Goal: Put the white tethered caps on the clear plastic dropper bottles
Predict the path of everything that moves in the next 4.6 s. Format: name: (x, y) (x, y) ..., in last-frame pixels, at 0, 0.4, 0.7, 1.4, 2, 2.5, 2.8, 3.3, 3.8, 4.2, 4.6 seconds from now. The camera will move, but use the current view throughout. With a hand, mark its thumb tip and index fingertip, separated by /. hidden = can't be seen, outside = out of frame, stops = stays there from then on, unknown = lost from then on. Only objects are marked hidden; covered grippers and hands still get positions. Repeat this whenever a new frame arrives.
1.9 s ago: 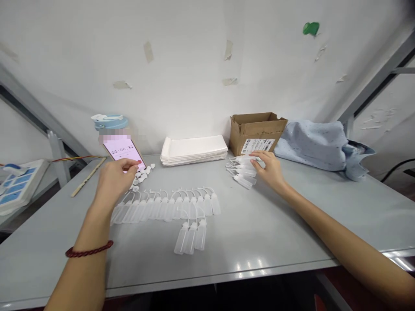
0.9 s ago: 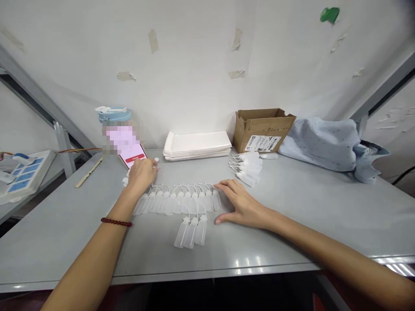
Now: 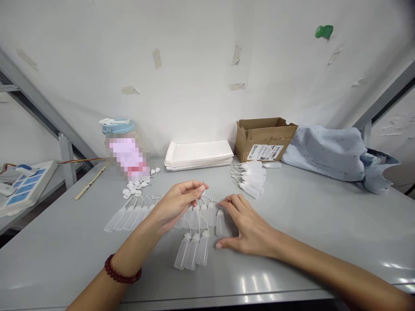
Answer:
clear plastic dropper bottle: (220, 224) (221, 223) (226, 212) (228, 209) (229, 211) (229, 211) (229, 208) (234, 208) (235, 210) (235, 214) (230, 206)
small white cap: (204, 187) (208, 194) (214, 197) (217, 199) (218, 204) (219, 205) (220, 203) (226, 209) (225, 208) (226, 211) (220, 206)
left hand: (206, 187)/(208, 190) (214, 198)/(213, 200) (218, 199)/(217, 194) (223, 200)/(221, 196) (222, 205)/(222, 203) (221, 207)/(223, 203) (222, 204)/(223, 201) (229, 211)/(229, 205) (229, 208)/(227, 208) (227, 211)/(229, 213) (223, 203)/(220, 218)
right hand: (215, 247)/(216, 206) (219, 239)/(215, 210) (229, 224)/(217, 195) (237, 217)/(219, 194) (234, 217)/(222, 198) (242, 218)/(221, 199) (241, 217)/(225, 201) (229, 209)/(228, 209) (228, 216)/(231, 215) (227, 219)/(229, 218) (232, 210)/(228, 203)

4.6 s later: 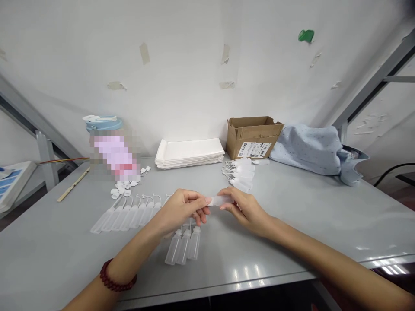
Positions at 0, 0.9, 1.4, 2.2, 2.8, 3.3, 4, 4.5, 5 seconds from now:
clear plastic dropper bottle: (219, 201) (224, 200) (222, 190) hidden hidden hidden hidden hidden hidden
clear plastic dropper bottle: (193, 244) (193, 244) (193, 244) (193, 244) (193, 244) (193, 244) (193, 244) (201, 241) (211, 213)
small white cap: (209, 202) (213, 201) (211, 192) hidden hidden hidden hidden hidden hidden
small white cap: (148, 168) (148, 168) (148, 168) (148, 168) hidden hidden (156, 174) (175, 178) (202, 198)
left hand: (213, 199)/(210, 214) (216, 203)/(218, 207) (207, 196)/(211, 192) (125, 172)/(126, 170) (145, 175)/(152, 172) (152, 175)/(157, 174) (154, 176)/(160, 172) (177, 179)/(176, 171) (203, 199)/(204, 187)
right hand: (221, 205)/(218, 199) (223, 201)/(219, 202) (229, 186)/(225, 191) (253, 163)/(251, 160) (221, 204)/(214, 203) (204, 242)/(198, 225) (186, 266)/(198, 233) (200, 259)/(199, 224) (209, 230)/(210, 201)

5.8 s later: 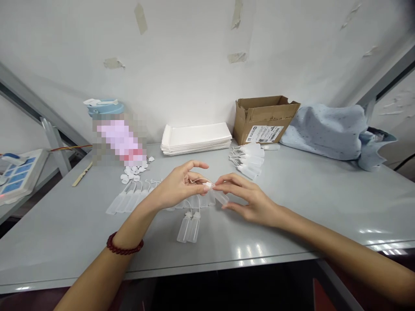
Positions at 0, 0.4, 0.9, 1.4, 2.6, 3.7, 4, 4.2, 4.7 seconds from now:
clear plastic dropper bottle: (220, 197) (216, 190) (221, 188) (222, 182) (231, 186) stops
small white cap: (207, 186) (207, 186) (209, 185) (211, 182) (220, 181) (221, 183) stops
left hand: (212, 187)/(210, 170) (210, 188)/(209, 177) (210, 188)/(211, 179) (217, 186)/(214, 182) (223, 181)/(223, 186) (223, 182)/(222, 185) (223, 184)/(224, 184) (224, 188)/(227, 188) (224, 187)/(226, 189)
right hand: (223, 204)/(211, 190) (237, 197)/(211, 193) (231, 191)/(217, 184) (231, 187)/(221, 179) (235, 187)/(225, 184) (230, 189)/(225, 182) (232, 191)/(224, 184) (229, 191)/(222, 187) (230, 187)/(224, 184)

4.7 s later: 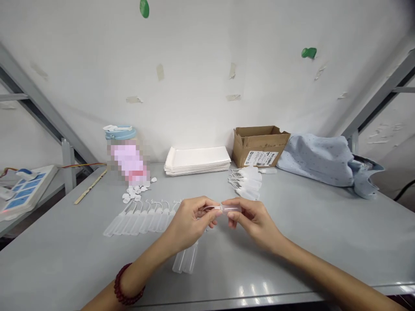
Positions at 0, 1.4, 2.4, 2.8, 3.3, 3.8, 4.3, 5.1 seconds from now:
clear plastic dropper bottle: (190, 258) (190, 258) (190, 258) (190, 258) (190, 258) (191, 255) (211, 219) (213, 211)
small white cap: (154, 180) (154, 180) (154, 180) (158, 181) (163, 182) (171, 182) (194, 205) (201, 205)
left hand: (221, 210)/(223, 213) (221, 211)/(222, 220) (140, 178)/(144, 177) (153, 185)/(160, 181) (164, 183)/(167, 177) (175, 182)/(177, 179) (199, 206)/(198, 203) (205, 208)/(203, 206)
right hand: (228, 211)/(221, 207) (228, 207)/(223, 211) (251, 177)/(248, 174) (226, 210)/(220, 206) (184, 306)/(195, 244) (182, 277)/(196, 243) (206, 236)/(213, 208) (217, 218)/(203, 209)

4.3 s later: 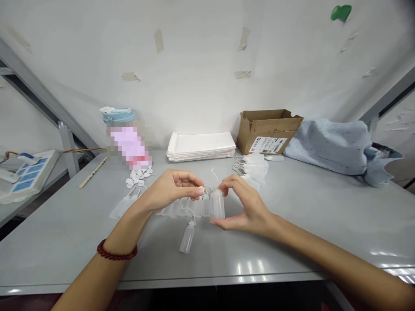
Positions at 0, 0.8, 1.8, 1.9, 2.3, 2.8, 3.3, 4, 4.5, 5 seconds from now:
clear plastic dropper bottle: (218, 205) (219, 197) (227, 188) (228, 188) (227, 189) (231, 187) (228, 188) (227, 190) (225, 190) (252, 173)
small white cap: (202, 190) (209, 190) (215, 185) (214, 187) (217, 188) (220, 185) (218, 188) (217, 191) (216, 193) hidden
left hand: (205, 191)/(204, 189) (211, 194)/(208, 192) (217, 187)/(217, 189) (219, 189)/(219, 189) (220, 187)/(221, 188) (224, 187)/(220, 185) (221, 187)/(219, 196) (221, 194)/(222, 195) (220, 196)/(217, 198) (162, 159)/(161, 153)
right hand: (212, 221)/(220, 194) (223, 203)/(209, 195) (223, 192)/(219, 185) (223, 192)/(219, 184) (224, 193)/(219, 186) (226, 185)/(221, 187) (225, 191)/(219, 187) (223, 189)/(218, 190) (222, 186)/(223, 195) (250, 175)/(251, 171)

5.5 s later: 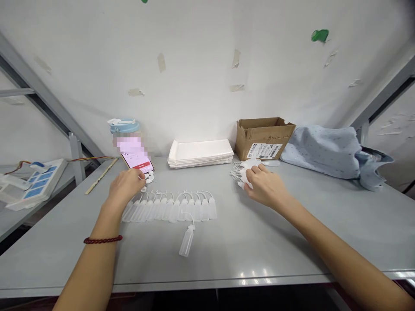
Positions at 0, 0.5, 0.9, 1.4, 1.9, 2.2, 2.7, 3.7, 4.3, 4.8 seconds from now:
clear plastic dropper bottle: (187, 241) (187, 241) (187, 241) (187, 242) (204, 210) (219, 201) (217, 201) (215, 194) (218, 193) (219, 191)
small white cap: hidden hidden (154, 181) (164, 177) (180, 170) (209, 183) stops
left hand: (142, 181)/(143, 182) (146, 185)/(144, 188) (152, 182)/(151, 181) (152, 171)/(150, 166) (180, 167)/(184, 170) (209, 182)/(210, 182) (213, 186)/(213, 187) (210, 184)/(211, 182) stops
right hand: (248, 182)/(249, 182) (228, 201)/(232, 209) (201, 231)/(208, 226) (178, 260)/(196, 236) (195, 227)/(206, 199) (214, 217)/(222, 191) (216, 218)/(216, 193) (218, 202)/(211, 202) (218, 202)/(215, 193) (221, 199)/(217, 190)

